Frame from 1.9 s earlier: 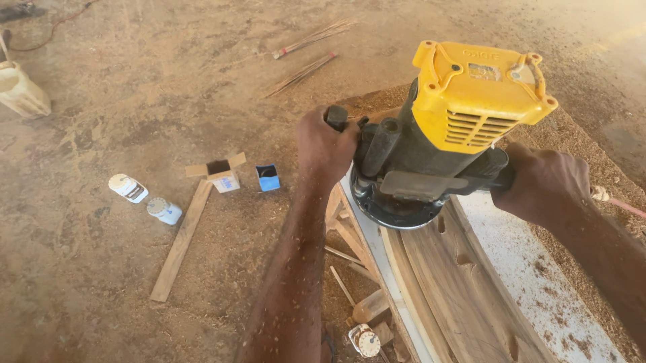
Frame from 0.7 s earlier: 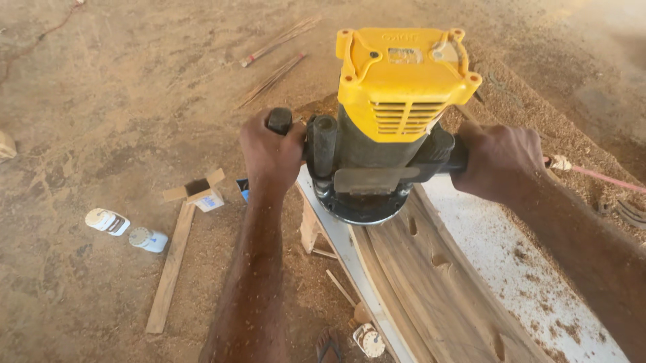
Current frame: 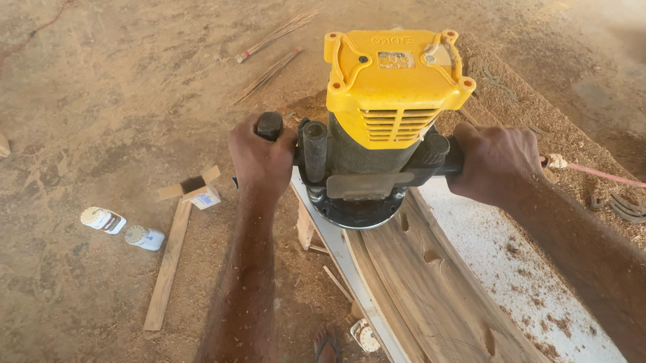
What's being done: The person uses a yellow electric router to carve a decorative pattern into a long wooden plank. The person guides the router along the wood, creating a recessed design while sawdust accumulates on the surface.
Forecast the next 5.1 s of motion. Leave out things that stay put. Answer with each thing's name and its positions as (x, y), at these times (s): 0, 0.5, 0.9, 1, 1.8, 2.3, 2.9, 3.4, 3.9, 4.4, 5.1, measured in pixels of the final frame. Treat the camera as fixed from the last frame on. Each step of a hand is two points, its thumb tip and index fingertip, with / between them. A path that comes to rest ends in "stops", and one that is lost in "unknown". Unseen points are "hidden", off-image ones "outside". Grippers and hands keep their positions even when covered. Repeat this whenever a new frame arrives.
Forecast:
yellow and black electric router: (380, 131) (370, 132) (358, 135) (360, 138) (368, 171) (382, 174) (402, 177) (387, 182) (388, 189) (397, 180) (403, 171)
left hand: (290, 132)/(283, 136) (283, 128)/(280, 127) (279, 133)/(270, 148) (275, 137)/(270, 149) (271, 179)/(267, 184) (291, 164)/(283, 172) (300, 170)/(296, 175) (286, 193)/(279, 209) (282, 204)/(278, 215) (286, 201)/(280, 212) (299, 186)/(293, 201)
right hand: (451, 158)/(462, 154) (452, 171)/(455, 159) (443, 164)/(449, 155) (444, 166)/(449, 158) (454, 189)/(453, 174) (466, 205)/(477, 196) (472, 208)/(483, 205) (461, 196)/(469, 187) (463, 196)/(458, 189) (470, 187)/(479, 182) (472, 187)/(484, 183)

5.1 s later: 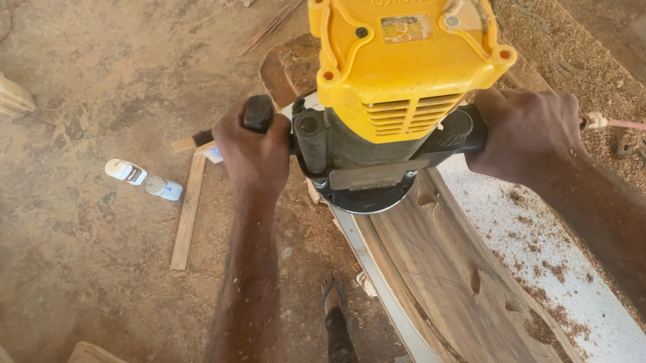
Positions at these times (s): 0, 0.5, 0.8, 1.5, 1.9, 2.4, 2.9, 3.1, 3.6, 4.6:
yellow and black electric router: (392, 106) (401, 106) (401, 106) (383, 117) (374, 120) (367, 122) (370, 119) (370, 118) (375, 114) (388, 111)
left hand: (278, 121)/(271, 136) (284, 109)/(281, 111) (280, 115)/(276, 122) (263, 139)/(255, 157) (262, 151)/(260, 158) (268, 149)/(266, 164) (267, 149)/(263, 165) (267, 148)/(262, 164) (271, 141)/(270, 152) (282, 122)/(276, 131)
right hand: (472, 126)/(486, 121) (481, 129)/(492, 125) (475, 131)/(486, 121) (467, 131)/(480, 130) (459, 127)/(467, 127) (462, 133)/(451, 114) (459, 119)/(456, 102) (460, 121)/(461, 104) (463, 119)/(474, 111) (469, 123)/(487, 119)

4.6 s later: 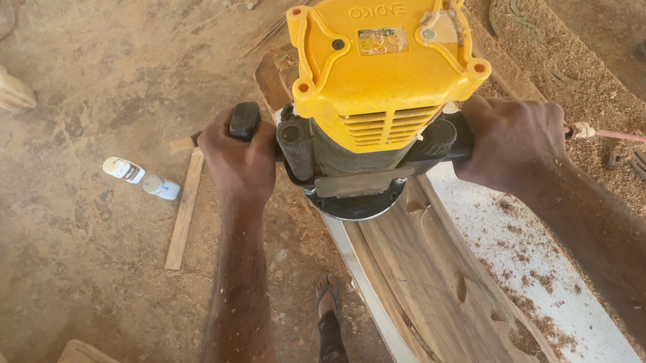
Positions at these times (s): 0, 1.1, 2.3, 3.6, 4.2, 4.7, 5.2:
yellow and black electric router: (373, 116) (383, 112) (357, 100) (362, 100) (356, 106) (362, 95) (392, 100)
left hand: (266, 125)/(260, 134) (273, 118)/(266, 132) (257, 112)/(256, 122) (256, 108)/(249, 119) (253, 115)/(250, 123) (252, 101)/(248, 117) (265, 99)/(260, 107)
right hand: (456, 130)/(474, 127) (468, 140)/(483, 128) (453, 127)/(462, 114) (452, 132)/(464, 119) (448, 133)/(461, 119) (449, 124)/(461, 116) (466, 135)/(477, 119)

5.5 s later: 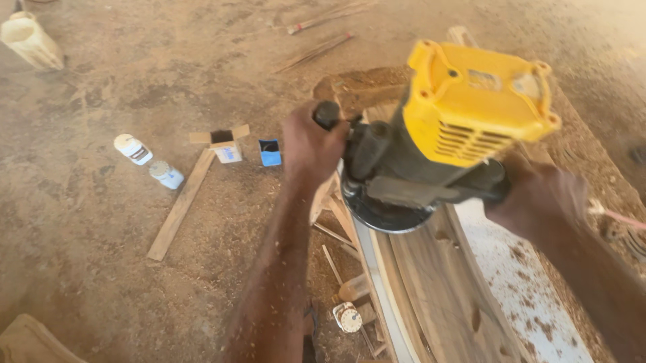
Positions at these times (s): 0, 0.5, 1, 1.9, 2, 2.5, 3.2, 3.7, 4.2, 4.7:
yellow and black electric router: (440, 141) (426, 161) (416, 163) (415, 169) (418, 169) (430, 171) (439, 181) (444, 192) (449, 206) (451, 222)
left hand: (339, 126)/(334, 129) (325, 150)/(321, 160) (323, 165)/(320, 174) (324, 172)/(319, 180) (323, 171)/(316, 181) (329, 161)/(321, 173) (338, 161)/(333, 167) (337, 175)/(335, 177) (335, 197)/(324, 207) (333, 217)/(324, 229)
right hand: (490, 189)/(502, 183) (484, 194)/(487, 171) (482, 185)/(482, 178) (477, 192)/(480, 178) (479, 193)/(484, 183) (489, 210)/(501, 202) (499, 227)/(516, 232) (501, 233)/(510, 223) (506, 230)/(515, 230) (513, 239)/(519, 223)

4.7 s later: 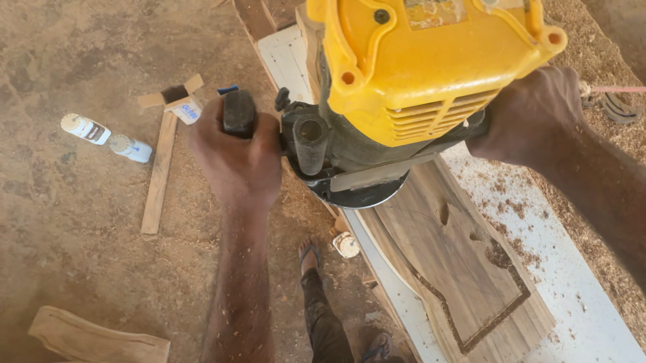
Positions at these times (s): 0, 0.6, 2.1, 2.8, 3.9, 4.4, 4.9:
yellow and black electric router: (402, 99) (407, 116) (448, 149) (461, 164) (435, 160) (416, 155) (388, 151)
left hand: (260, 120)/(251, 135) (266, 145)/(262, 158) (303, 190)/(303, 211) (321, 208)/(320, 231) (323, 205)/(319, 229) (317, 213)/(317, 229) (305, 199)/(306, 211)
right hand: (478, 110)/(484, 89) (480, 121)/(482, 80) (493, 138)/(486, 95) (503, 155)/(491, 118) (504, 148)/(502, 106) (503, 137)/(500, 123) (483, 132)/(488, 120)

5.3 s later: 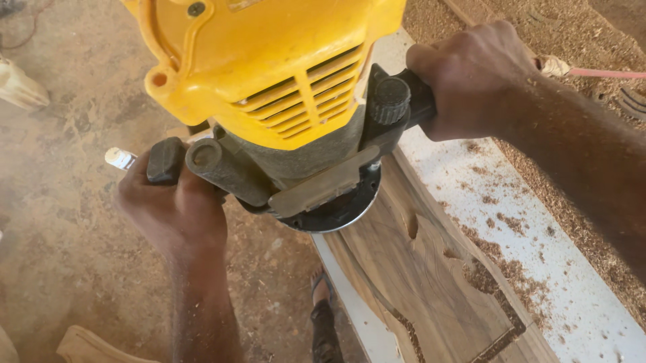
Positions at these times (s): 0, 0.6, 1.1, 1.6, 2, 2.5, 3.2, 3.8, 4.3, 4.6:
yellow and black electric router: (285, 109) (266, 112) (265, 105) (270, 101) (270, 99) (269, 97) (281, 121) (315, 176) (323, 183) (306, 177)
left hand: (196, 142)/(200, 174) (187, 148)/(191, 167) (185, 140)/(191, 162) (188, 138)/(197, 155) (188, 139)/(196, 156) (189, 138)/(196, 150) (194, 146)/(197, 181) (206, 216)/(208, 232) (222, 220)/(222, 241) (213, 205)/(212, 225)
right hand: (425, 106)/(429, 84) (415, 115)/(409, 90) (411, 114)/(408, 89) (411, 113)/(408, 88) (409, 113)/(408, 86) (410, 110)/(408, 85) (421, 128)/(421, 109) (437, 165)/(439, 146) (441, 165)/(449, 152) (444, 171)/(444, 152)

